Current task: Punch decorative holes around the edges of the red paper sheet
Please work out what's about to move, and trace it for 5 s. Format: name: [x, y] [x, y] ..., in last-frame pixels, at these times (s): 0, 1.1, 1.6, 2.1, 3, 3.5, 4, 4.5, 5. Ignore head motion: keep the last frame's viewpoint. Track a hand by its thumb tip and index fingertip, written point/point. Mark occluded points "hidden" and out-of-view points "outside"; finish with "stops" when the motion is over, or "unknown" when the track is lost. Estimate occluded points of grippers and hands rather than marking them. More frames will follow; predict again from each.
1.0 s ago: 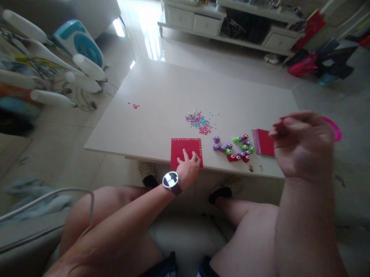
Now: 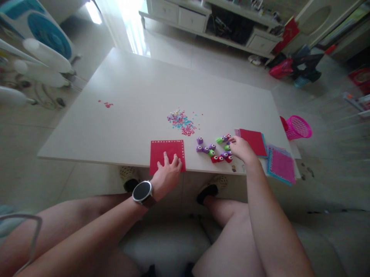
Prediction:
green craft punch: [227, 147] [220, 146] [217, 143] [194, 157] [191, 158] [190, 158] stops
left hand: [176, 175]/[180, 160] [175, 175]/[180, 161] [173, 166]/[180, 161] unknown
right hand: [231, 147]/[226, 142] [222, 153]/[215, 148] [216, 146]/[214, 144] [193, 159]/[190, 159] [191, 161]/[190, 161] [190, 161]/[190, 162] [190, 161]/[187, 159] stops

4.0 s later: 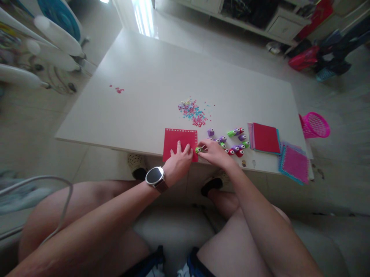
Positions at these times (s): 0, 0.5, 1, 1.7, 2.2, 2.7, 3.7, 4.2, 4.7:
green craft punch: [199, 149] [198, 150] [198, 149] [198, 149] [203, 149] [208, 146] stops
right hand: [200, 152]/[197, 150] [197, 149]/[198, 150] [199, 149]/[197, 149] [197, 150]/[197, 149] [203, 148]/[200, 145] [212, 147]/[206, 146] [213, 141]/[208, 138] [217, 147]/[210, 146] [212, 148]/[207, 147]

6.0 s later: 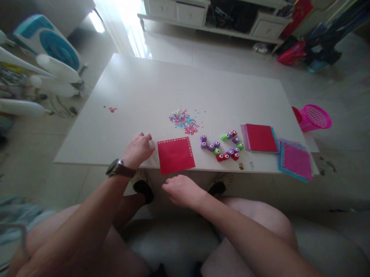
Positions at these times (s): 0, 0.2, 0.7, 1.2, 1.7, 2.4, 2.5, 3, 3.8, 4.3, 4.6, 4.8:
green craft punch: [131, 133] [120, 130] [114, 127] stops
purple craft punch: [203, 145] [203, 145] [202, 149] [200, 152] [197, 155] [198, 156] [200, 155] [204, 153] [205, 154] [205, 154] hidden hidden
purple craft punch: [217, 145] [217, 145] [217, 145] [217, 145] [217, 145] [217, 145] [217, 145] [217, 144] [217, 144] [216, 138] [196, 158] [196, 158]
left hand: [151, 144]/[151, 141] [143, 141]/[138, 136] [182, 163]/[185, 157] [179, 169]/[185, 168] [183, 165]/[186, 167] [186, 166]/[185, 170] [187, 167]/[186, 172] [194, 177]/[190, 180] [181, 166]/[185, 165] [182, 163]/[183, 165] stops
right hand: [170, 193]/[168, 193] [170, 192]/[169, 192] [198, 152]/[196, 151] [203, 153]/[198, 152] [200, 157]/[194, 154] [202, 156]/[196, 154] [203, 155]/[198, 153] [207, 152]/[203, 149] [222, 148]/[213, 143] [217, 141]/[212, 139] [197, 157]/[194, 155] [197, 157]/[195, 157]

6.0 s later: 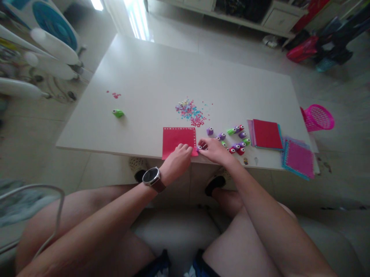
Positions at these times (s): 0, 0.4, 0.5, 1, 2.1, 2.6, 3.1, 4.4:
purple craft punch: [200, 148] [198, 150] [197, 150] [199, 150] [199, 148] [203, 147] [209, 145] hidden
left hand: [188, 157]/[190, 157] [187, 156]/[191, 153] [187, 156]/[192, 154] [187, 158]/[193, 158] [186, 157]/[199, 150] [187, 158]/[195, 150] stops
right hand: [201, 150]/[198, 149] [198, 149]/[198, 149] [197, 149]/[198, 149] [197, 150]/[198, 150] [198, 150]/[197, 148] [204, 149]/[201, 145] [209, 146]/[204, 144] [196, 146]/[195, 147]

